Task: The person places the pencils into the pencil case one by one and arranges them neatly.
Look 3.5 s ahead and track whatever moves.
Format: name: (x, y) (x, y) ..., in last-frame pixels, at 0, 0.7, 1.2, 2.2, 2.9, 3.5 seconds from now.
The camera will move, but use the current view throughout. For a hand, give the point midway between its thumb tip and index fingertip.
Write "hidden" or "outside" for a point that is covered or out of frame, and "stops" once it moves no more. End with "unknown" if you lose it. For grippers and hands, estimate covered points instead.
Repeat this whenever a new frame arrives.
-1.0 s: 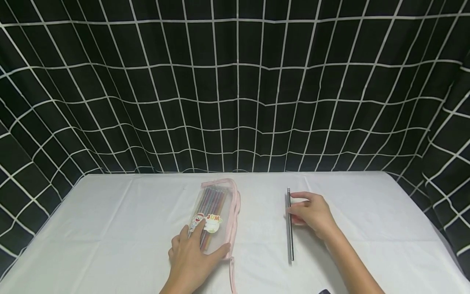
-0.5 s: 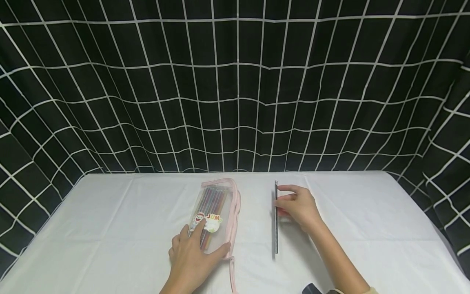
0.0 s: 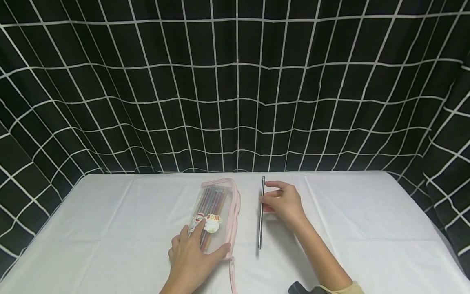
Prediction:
dark gray pencil: (261, 213) (247, 212) (242, 213) (234, 218) hidden hidden
right hand: (270, 188) (261, 186) (258, 188) (247, 196) (252, 194) (266, 191)

